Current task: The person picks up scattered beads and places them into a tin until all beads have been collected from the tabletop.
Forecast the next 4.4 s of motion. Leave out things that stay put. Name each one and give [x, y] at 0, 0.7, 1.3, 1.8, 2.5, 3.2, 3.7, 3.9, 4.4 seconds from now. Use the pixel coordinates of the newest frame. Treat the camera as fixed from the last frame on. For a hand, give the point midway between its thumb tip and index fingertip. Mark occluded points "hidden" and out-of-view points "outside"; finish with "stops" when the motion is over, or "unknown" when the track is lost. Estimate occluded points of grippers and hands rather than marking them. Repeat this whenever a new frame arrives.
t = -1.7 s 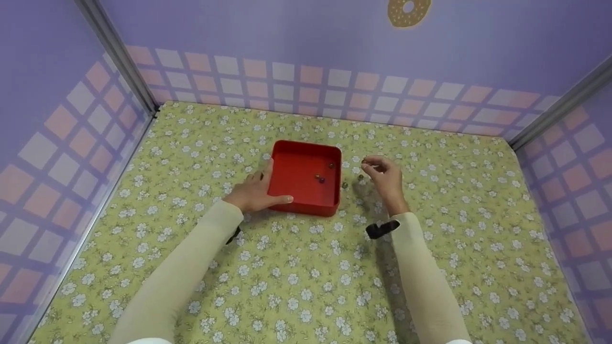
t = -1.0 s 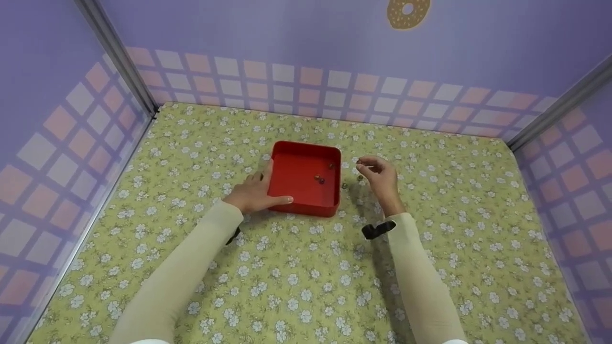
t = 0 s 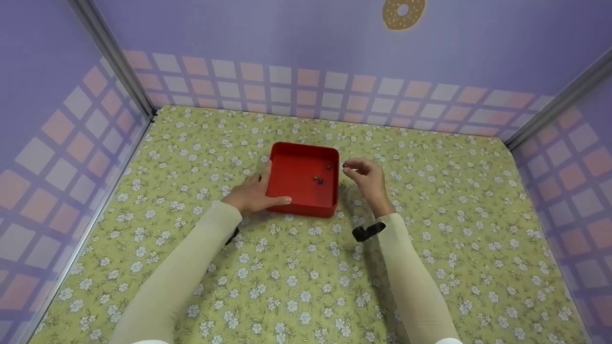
small glass bead: [343, 165] [335, 169] [330, 171] [328, 171] [327, 171] [317, 174] stops
right hand: [341, 162] [334, 165] [329, 168] [326, 169] [326, 169] [331, 167] [337, 166] [339, 166] [344, 165]

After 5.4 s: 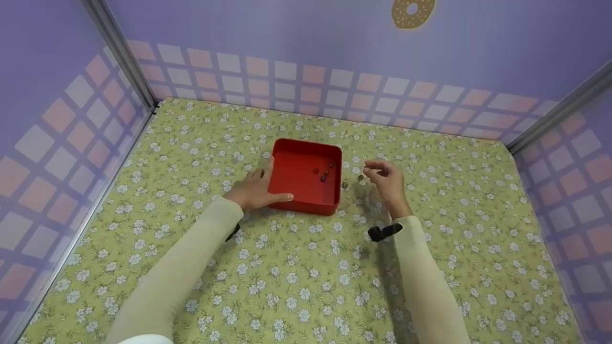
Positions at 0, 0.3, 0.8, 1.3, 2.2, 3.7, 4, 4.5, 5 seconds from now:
right hand: [360, 163] [364, 163] [368, 163] [370, 166] [372, 169] stops

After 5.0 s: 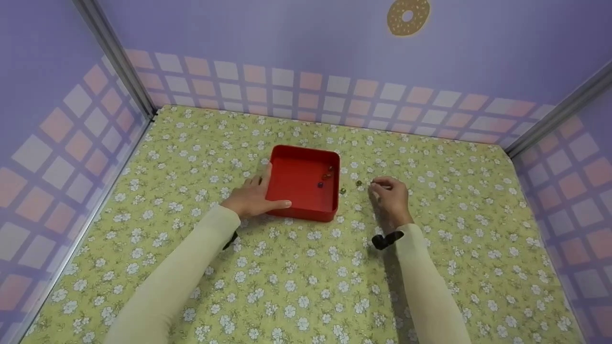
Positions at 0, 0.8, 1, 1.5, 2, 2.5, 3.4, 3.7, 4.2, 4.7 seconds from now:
small glass bead: [370, 183] [369, 178] [364, 176] [364, 175] [355, 174] [346, 174] [341, 172] [339, 174] [337, 174] [335, 176]
right hand: [368, 179] [365, 174] [360, 173] [361, 172] [351, 170] [344, 171] [340, 168] [339, 171] [337, 172] [334, 173]

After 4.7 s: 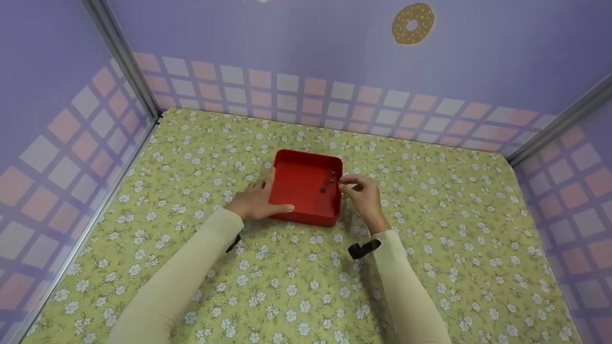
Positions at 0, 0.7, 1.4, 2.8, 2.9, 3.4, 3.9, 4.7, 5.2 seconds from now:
small glass bead: [339, 183] [332, 188] [330, 186] [312, 186] stops
right hand: [337, 178] [332, 180] [330, 181] [358, 175] [360, 175] [364, 178] [366, 181] [363, 184] [361, 185]

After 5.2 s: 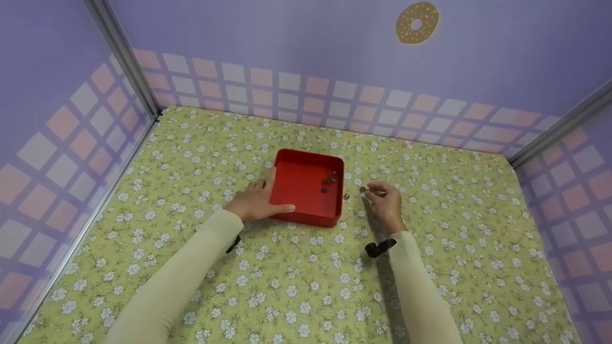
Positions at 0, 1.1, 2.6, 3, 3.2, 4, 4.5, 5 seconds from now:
small glass bead: [362, 189] [361, 190] [362, 188] [363, 188] [363, 187] [361, 184] [356, 183] [350, 181]
right hand: [363, 185] [357, 186] [359, 185] [360, 184] [360, 184] [357, 181] [353, 180] [347, 178]

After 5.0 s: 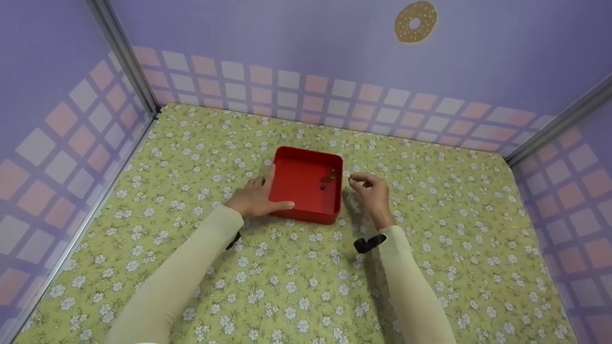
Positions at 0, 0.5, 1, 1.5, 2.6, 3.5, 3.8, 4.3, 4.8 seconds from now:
small glass bead: [349, 179] [345, 178] [340, 180] [336, 181] hidden hidden hidden hidden hidden
right hand: [346, 175] [342, 175] [337, 177] [333, 179] [339, 173] [345, 172] [347, 174] stops

